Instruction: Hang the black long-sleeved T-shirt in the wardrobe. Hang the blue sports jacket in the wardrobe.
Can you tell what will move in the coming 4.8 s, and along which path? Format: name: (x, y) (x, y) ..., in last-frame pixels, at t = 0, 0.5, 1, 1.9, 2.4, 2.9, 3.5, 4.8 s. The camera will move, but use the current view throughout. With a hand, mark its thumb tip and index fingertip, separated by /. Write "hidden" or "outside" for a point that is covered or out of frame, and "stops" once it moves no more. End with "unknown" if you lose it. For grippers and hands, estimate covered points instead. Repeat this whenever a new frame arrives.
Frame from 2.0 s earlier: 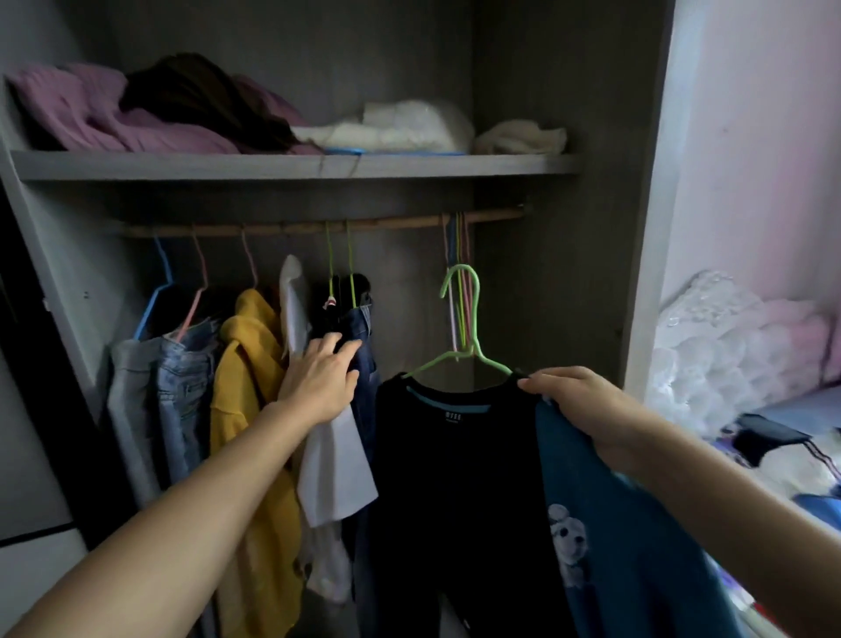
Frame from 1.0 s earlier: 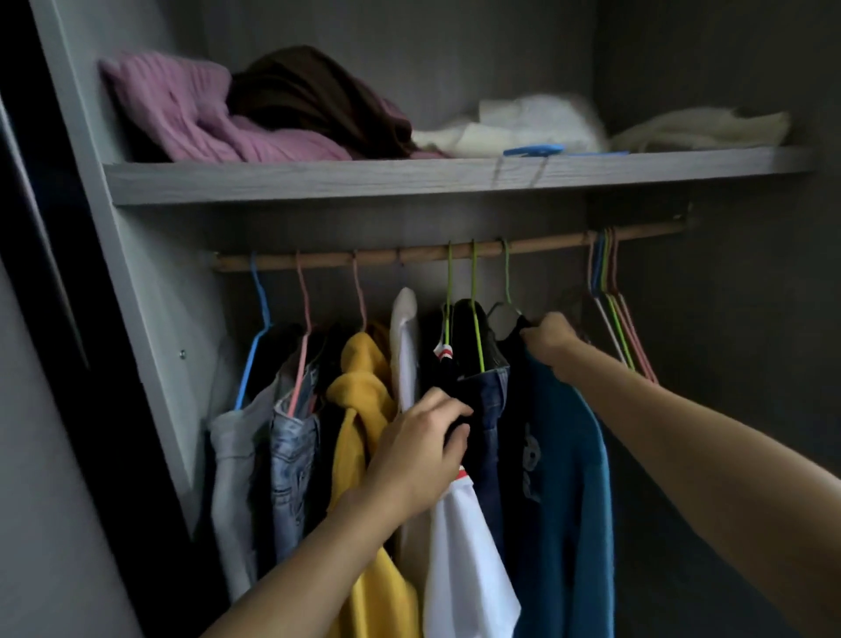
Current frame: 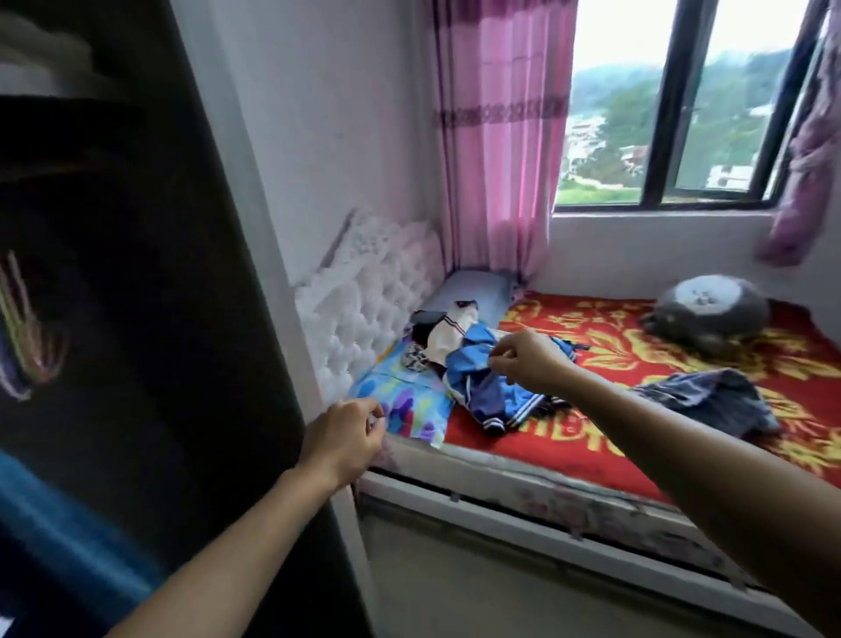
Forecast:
blue sports jacket: (497, 379) (497, 379) (497, 379) (509, 373) (507, 328) (547, 282) (661, 316) (702, 335)
left hand: (385, 412)/(383, 414) (502, 391)/(499, 395) (472, 350)/(470, 354) (443, 358)/(442, 362) (459, 321)/(458, 325) (514, 299)/(515, 292) (599, 300)/(586, 304) (669, 351)/(667, 346)
right hand: (492, 366)/(491, 370) (597, 385)/(599, 392) (549, 352)/(553, 359) (490, 352)/(494, 353) (515, 294)/(516, 295) (561, 226)/(563, 230) (693, 229)/(685, 236) (680, 219)/(675, 221)

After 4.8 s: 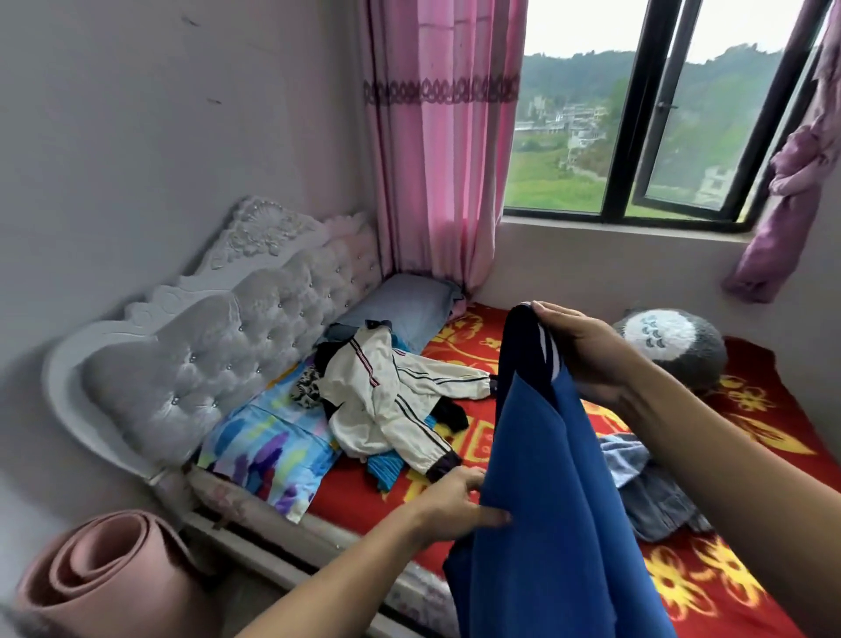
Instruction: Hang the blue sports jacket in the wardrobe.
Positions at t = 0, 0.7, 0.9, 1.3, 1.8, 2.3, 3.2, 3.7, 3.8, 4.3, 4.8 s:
blue sports jacket: (552, 513) (528, 483) (465, 496) (223, 584) outside hidden hidden hidden hidden hidden hidden
left hand: (509, 519)/(515, 499) (440, 441)/(415, 426) (305, 485)/(319, 463) outside unknown
right hand: (530, 308)/(516, 313) (538, 383)/(536, 369) (475, 364)/(458, 359) (295, 402)/(292, 392) outside outside outside outside outside outside outside

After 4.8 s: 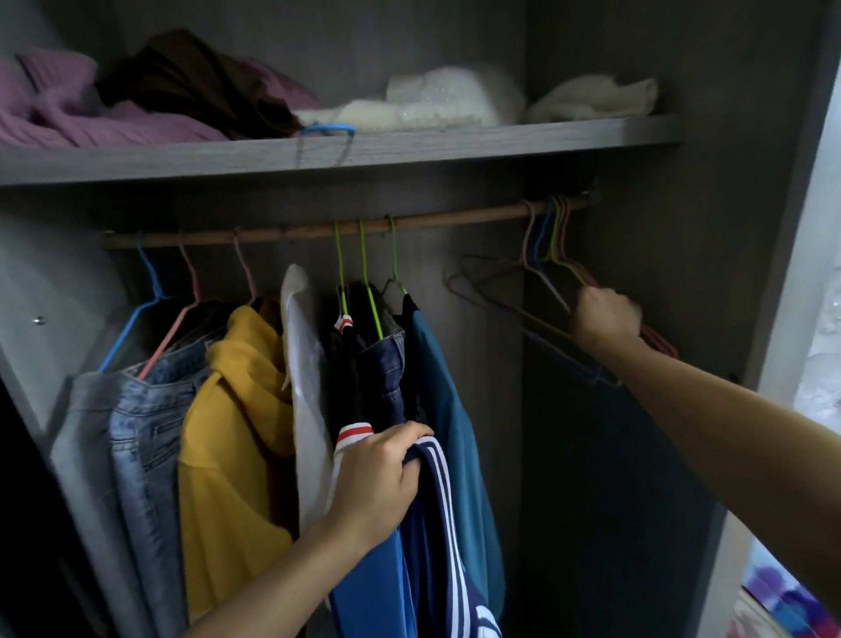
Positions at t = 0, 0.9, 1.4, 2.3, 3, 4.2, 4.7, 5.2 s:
blue sports jacket: (410, 566) (418, 546) (419, 545) outside outside outside outside outside
pale pink clothes hanger: (532, 283) (508, 274) (472, 319) (614, 532) hidden hidden hidden outside
left hand: (411, 450)/(433, 432) (411, 442)/(435, 423) (423, 442)/(447, 425) (478, 564)/(502, 538) outside outside outside outside
right hand: (584, 316)/(585, 313) (583, 315)/(589, 318) (555, 343)/(554, 336) (628, 558)/(634, 570) outside outside outside outside

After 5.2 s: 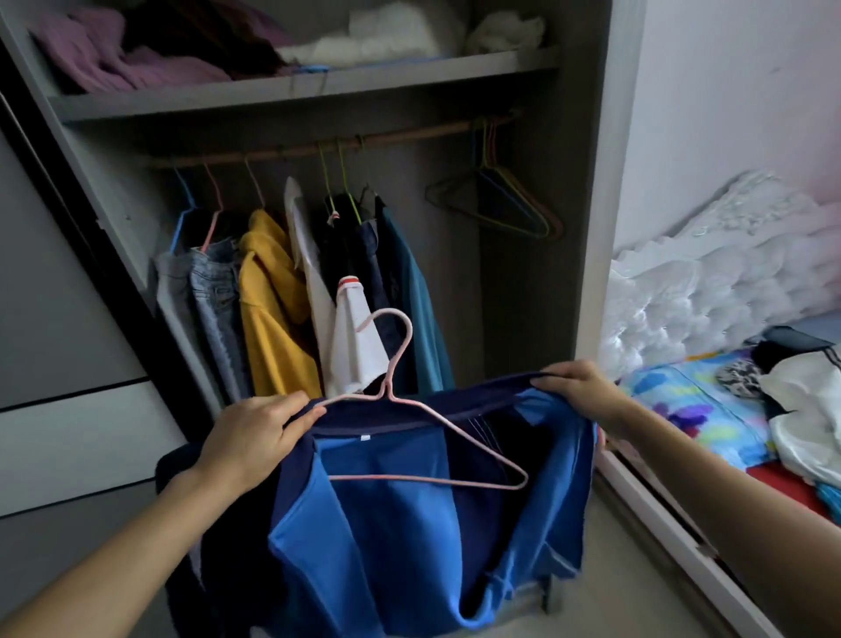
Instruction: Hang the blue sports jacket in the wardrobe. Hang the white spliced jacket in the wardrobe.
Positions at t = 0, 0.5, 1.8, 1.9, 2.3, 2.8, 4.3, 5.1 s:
blue sports jacket: (394, 513) (408, 474) (543, 430) (555, 408) (516, 323) (440, 279) hidden hidden
pale pink clothes hanger: (392, 428) (388, 349) (573, 275) (571, 256) (488, 210) (402, 163) hidden hidden
left hand: (320, 407)/(295, 423) (312, 342)/(291, 363) (389, 344)/(387, 327) (399, 330)/(397, 313) (376, 273)/(371, 256) (329, 224)/(329, 225) (760, 424)/(754, 421) (825, 386)/(820, 389)
right hand: (534, 387)/(529, 394) (486, 373)/(487, 375) (625, 297)/(618, 318) (620, 279)/(612, 298) (520, 230)/(510, 239) (412, 180)/(417, 185) outside outside

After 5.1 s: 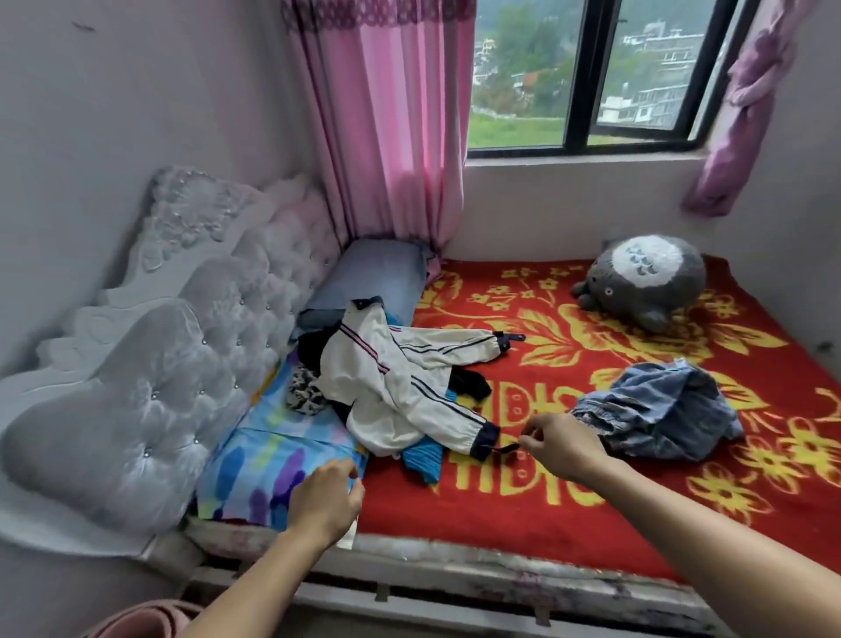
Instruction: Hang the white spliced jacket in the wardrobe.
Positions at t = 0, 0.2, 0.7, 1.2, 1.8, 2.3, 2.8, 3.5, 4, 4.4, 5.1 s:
white jacket with navy panels: (388, 379) (388, 379) (388, 379) (376, 369) (420, 392) (441, 407) (437, 413) (445, 430) (418, 442) (423, 444) (433, 419)
left hand: (359, 473)/(358, 472) (347, 438)/(344, 443) (323, 406)/(322, 412) (303, 410)/(304, 414) (374, 372)/(373, 370) (418, 413)/(421, 417) (407, 412)/(409, 408) (431, 410)/(434, 413) (386, 463)/(382, 473) (395, 430)/(394, 445) (391, 409)/(400, 399)
right hand: (517, 435)/(522, 443) (474, 403)/(478, 410) (408, 376)/(413, 382) (365, 369)/(370, 369) (456, 433)/(457, 433) (481, 474)/(481, 474) (469, 409)/(480, 416) (498, 443)/(501, 433) (452, 482)/(453, 488) (455, 478)/(457, 474) (498, 453)/(490, 432)

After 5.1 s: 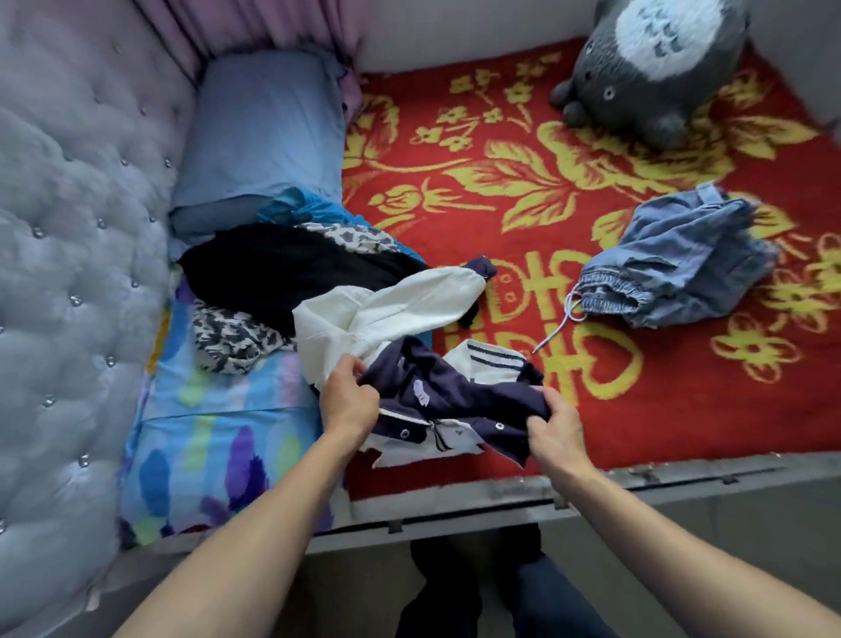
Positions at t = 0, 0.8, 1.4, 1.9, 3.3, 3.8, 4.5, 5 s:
white jacket with navy panels: (420, 375) (558, 579) hidden hidden hidden hidden hidden hidden
left hand: (359, 396)/(368, 376) outside unknown

